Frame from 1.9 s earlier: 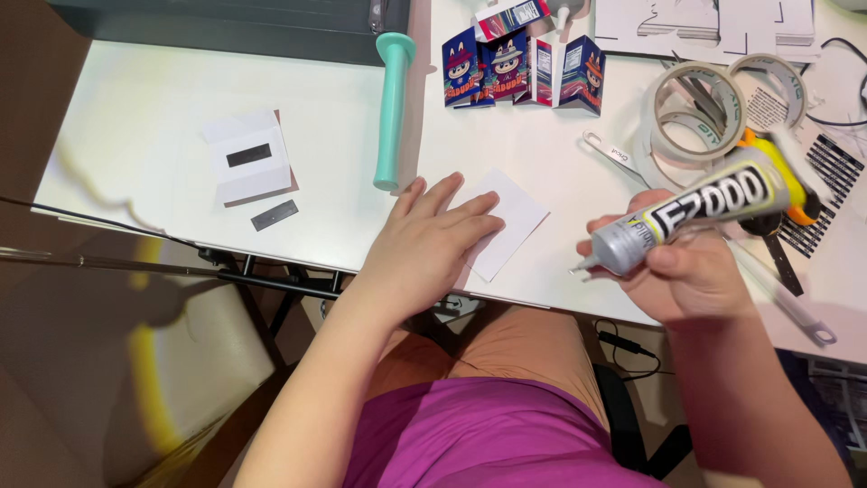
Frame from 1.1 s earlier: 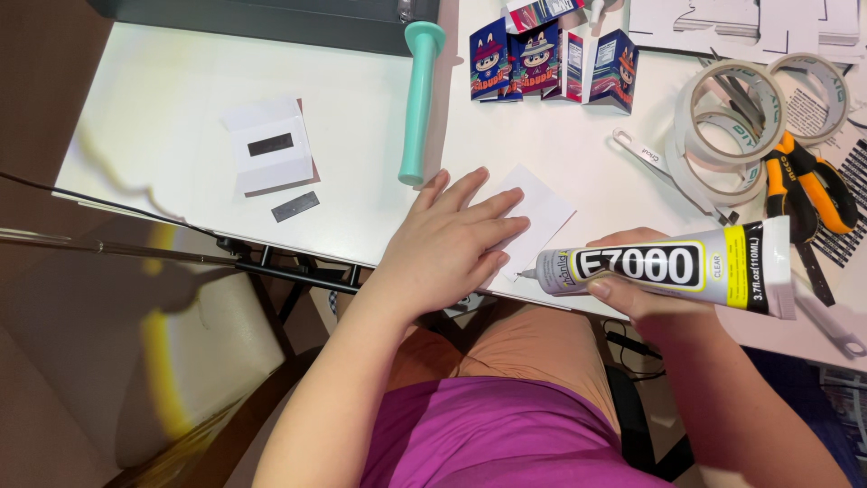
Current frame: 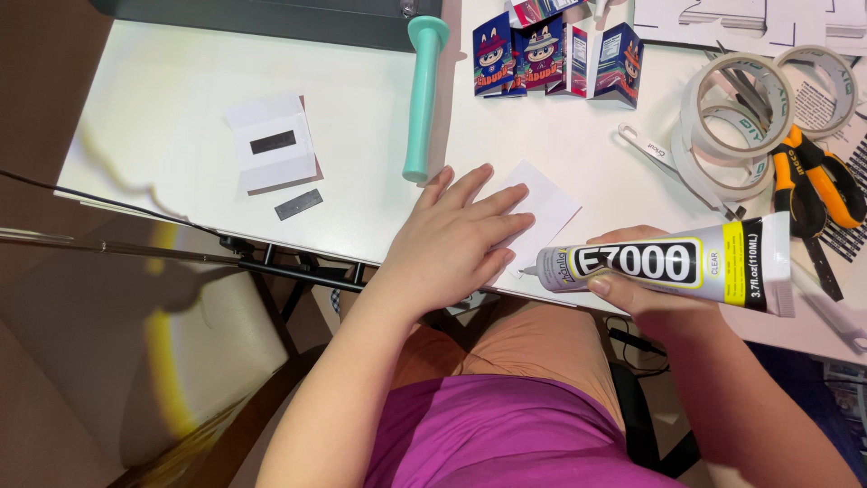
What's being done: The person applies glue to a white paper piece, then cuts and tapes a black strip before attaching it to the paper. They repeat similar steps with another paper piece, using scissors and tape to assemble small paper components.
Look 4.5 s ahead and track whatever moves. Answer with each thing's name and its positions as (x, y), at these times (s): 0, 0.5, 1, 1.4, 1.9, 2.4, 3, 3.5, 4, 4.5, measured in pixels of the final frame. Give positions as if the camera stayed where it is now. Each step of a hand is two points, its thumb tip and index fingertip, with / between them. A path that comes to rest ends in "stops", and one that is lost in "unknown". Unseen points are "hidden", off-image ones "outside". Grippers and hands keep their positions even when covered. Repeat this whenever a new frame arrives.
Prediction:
E7000 glue tube: (660, 264) (651, 269) (655, 261) (646, 271) (644, 275) (661, 259) (657, 253) (661, 252) (666, 246) (669, 245)
right hand: (597, 281)/(601, 244) (596, 283)/(598, 248) (596, 276)/(601, 240) (592, 284)/(597, 249) (591, 288)/(596, 250) (605, 268)/(612, 240) (601, 268)/(608, 240) (601, 266)/(605, 245) (605, 255)/(617, 250) (605, 249)/(614, 247)

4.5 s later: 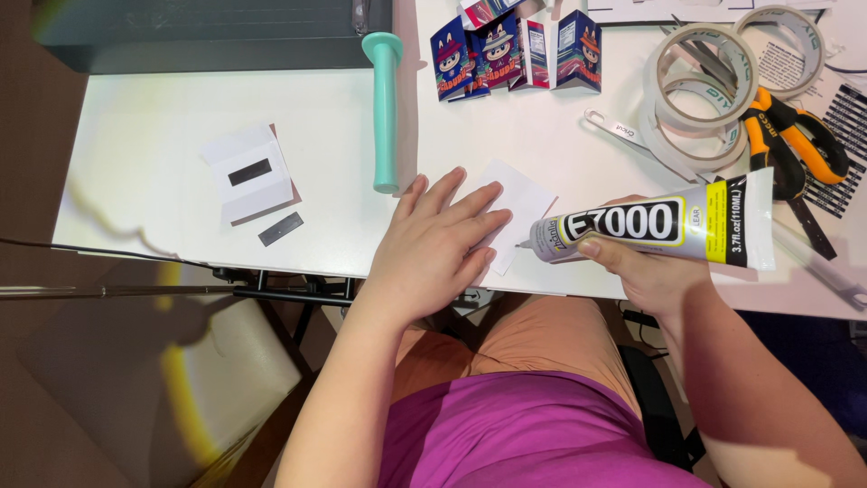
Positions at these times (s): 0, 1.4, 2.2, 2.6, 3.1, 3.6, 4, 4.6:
E7000 glue tube: (648, 224) (653, 205) (662, 203) (662, 198) (669, 195) (674, 191) (677, 193) (688, 186)
right hand: (585, 236)/(594, 232) (591, 233)/(615, 211) (597, 222)/(621, 215) (598, 218)/(622, 213) (604, 212)/(621, 209) (609, 207)/(624, 214) (608, 206)/(628, 209) (617, 197)/(643, 217)

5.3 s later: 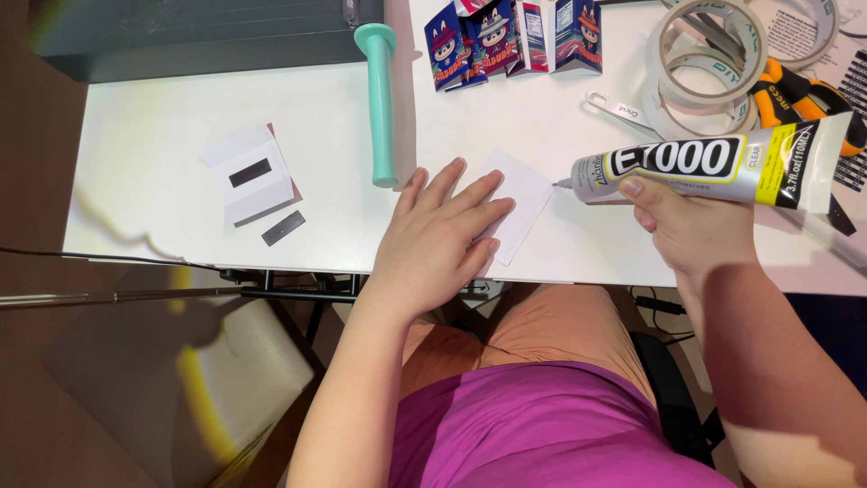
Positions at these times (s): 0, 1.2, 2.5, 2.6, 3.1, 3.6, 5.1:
E7000 glue tube: (703, 161) (671, 184) (674, 183) (690, 174) (681, 138) (603, 169) (601, 175)
long black strip: (840, 218) (840, 218) (840, 218) (840, 218) (840, 218) (840, 218) (824, 192)
left hand: (489, 241)/(508, 202) (491, 240)/(508, 203) (490, 240)/(506, 206) (490, 240)/(506, 206) (477, 236)/(503, 216) (450, 224)/(483, 208) (749, 332)/(750, 298)
right hand: (627, 178)/(646, 164) (605, 206)/(631, 190) (609, 204)/(629, 182) (622, 194)/(635, 169) (684, 149)/(649, 117) (591, 183)/(619, 146) (829, 204)/(833, 200)

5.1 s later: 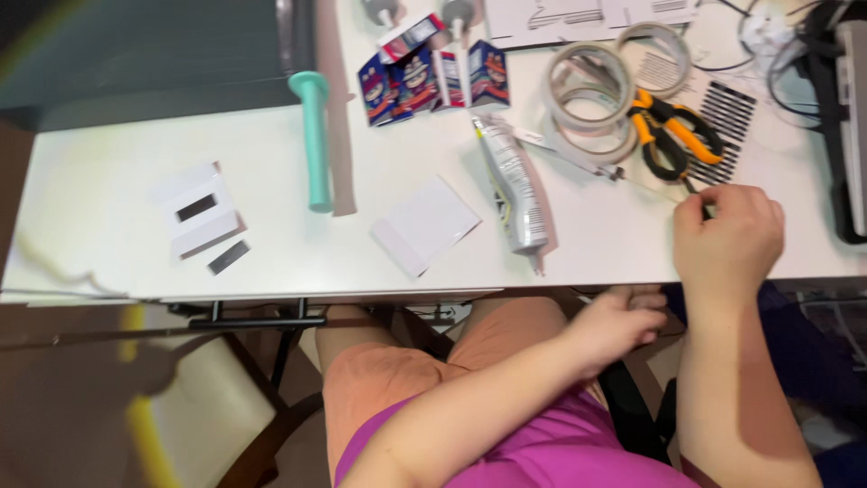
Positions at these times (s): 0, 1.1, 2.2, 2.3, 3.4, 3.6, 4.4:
long black strip: (692, 191) (559, 288) (464, 265) (456, 258) (419, 264) (418, 261) (432, 249)
left hand: (663, 320)/(664, 290) (558, 334)/(567, 303) (475, 329)/(495, 305) (486, 342)/(493, 305) (471, 326)/(470, 295) (460, 315)/(456, 281) (450, 323)/(456, 275)
right hand: (704, 202)/(706, 198) (560, 397)/(563, 393) (508, 349)/(513, 357) (505, 349)/(512, 356) (501, 337)/(498, 346) (517, 328)/(495, 315) (671, 150)/(674, 107)

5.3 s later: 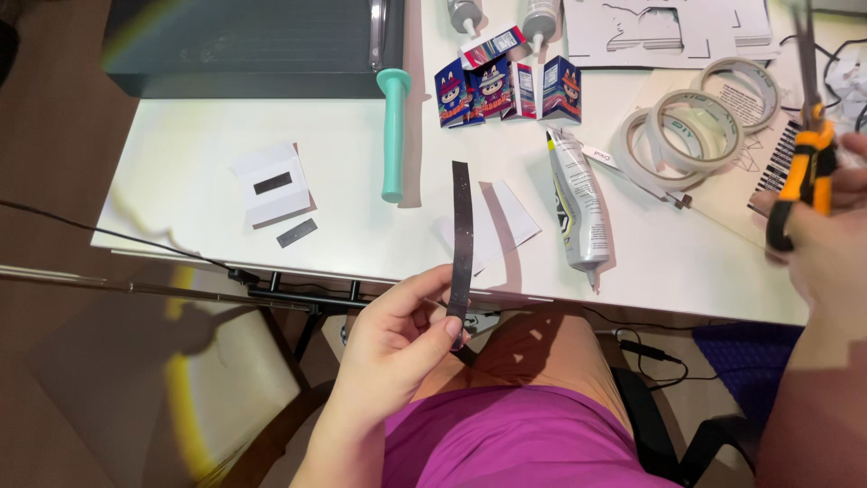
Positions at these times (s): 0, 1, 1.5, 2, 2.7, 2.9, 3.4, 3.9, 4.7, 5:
orange and black scissors: (813, 142) (607, 372) (606, 369) (616, 374) (620, 379) (622, 380) (624, 377) (798, 276) (777, 267) (621, 301)
long black strip: (462, 244) (502, 260) (512, 250) (517, 266) (527, 263) (529, 261) (548, 252) (718, 190) (730, 210) (730, 210)
short black strip piece: hidden hidden hidden hidden hidden hidden hidden (677, 272) (635, 284) (566, 343)
left hand: (457, 324)/(458, 270) (476, 344)/(492, 287) (481, 343)/(498, 289) (494, 348)/(519, 295) (498, 350)/(525, 297) (502, 353)/(528, 301) (504, 355)/(533, 301) (667, 282)/(745, 227) (631, 287)/(625, 247) (554, 346)/(551, 306)
right hand: (756, 193)/(843, 141) (655, 417)/(585, 355) (655, 419)/(588, 356) (664, 422)/(599, 357) (665, 432)/(593, 365) (664, 428)/(589, 367) (653, 428)/(601, 358) (774, 327)/(755, 263) (699, 327)/(715, 260) (576, 359)/(587, 288)

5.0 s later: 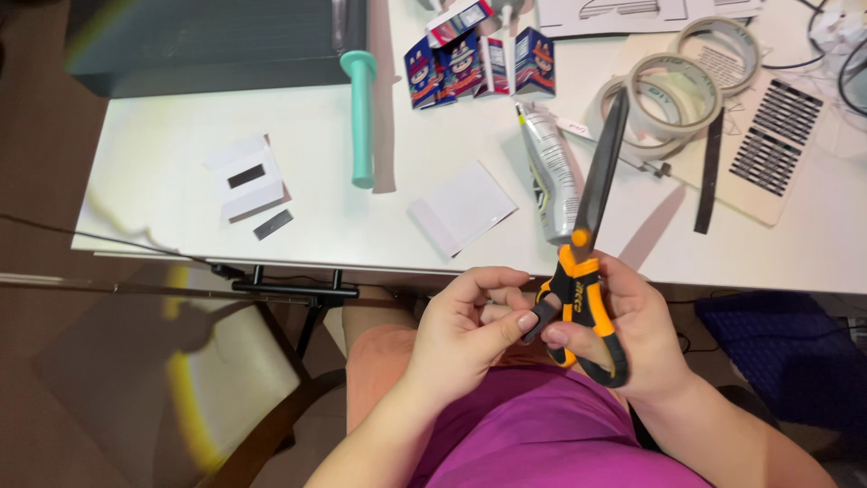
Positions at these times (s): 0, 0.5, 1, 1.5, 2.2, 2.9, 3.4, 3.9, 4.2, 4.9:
orange and black scissors: (580, 268) (550, 276) (566, 268) (538, 300) (589, 365) (588, 371) (591, 369) (593, 369) (594, 369) (640, 327)
short black strip piece: (540, 317) (512, 335) (517, 339) (479, 321) (432, 309) (447, 321) (451, 323) (454, 325) (456, 323) (447, 311)
left hand: (528, 320)/(524, 281) (506, 351)/(501, 307) (500, 355)/(490, 306) (465, 317)/(450, 318) (429, 333)/(440, 294) (441, 355)/(457, 310) (444, 357)/(463, 313) (447, 360)/(465, 316) (449, 358)/(468, 314) (441, 352)/(457, 302)
right hand: (550, 333)/(561, 261) (530, 341)/(546, 272) (535, 336)/(548, 268) (506, 361)/(524, 296) (620, 432)/(554, 354) (609, 426)/(546, 358) (617, 430)/(548, 357) (619, 432)/(554, 357) (621, 433)/(554, 357) (664, 380)/(616, 304)

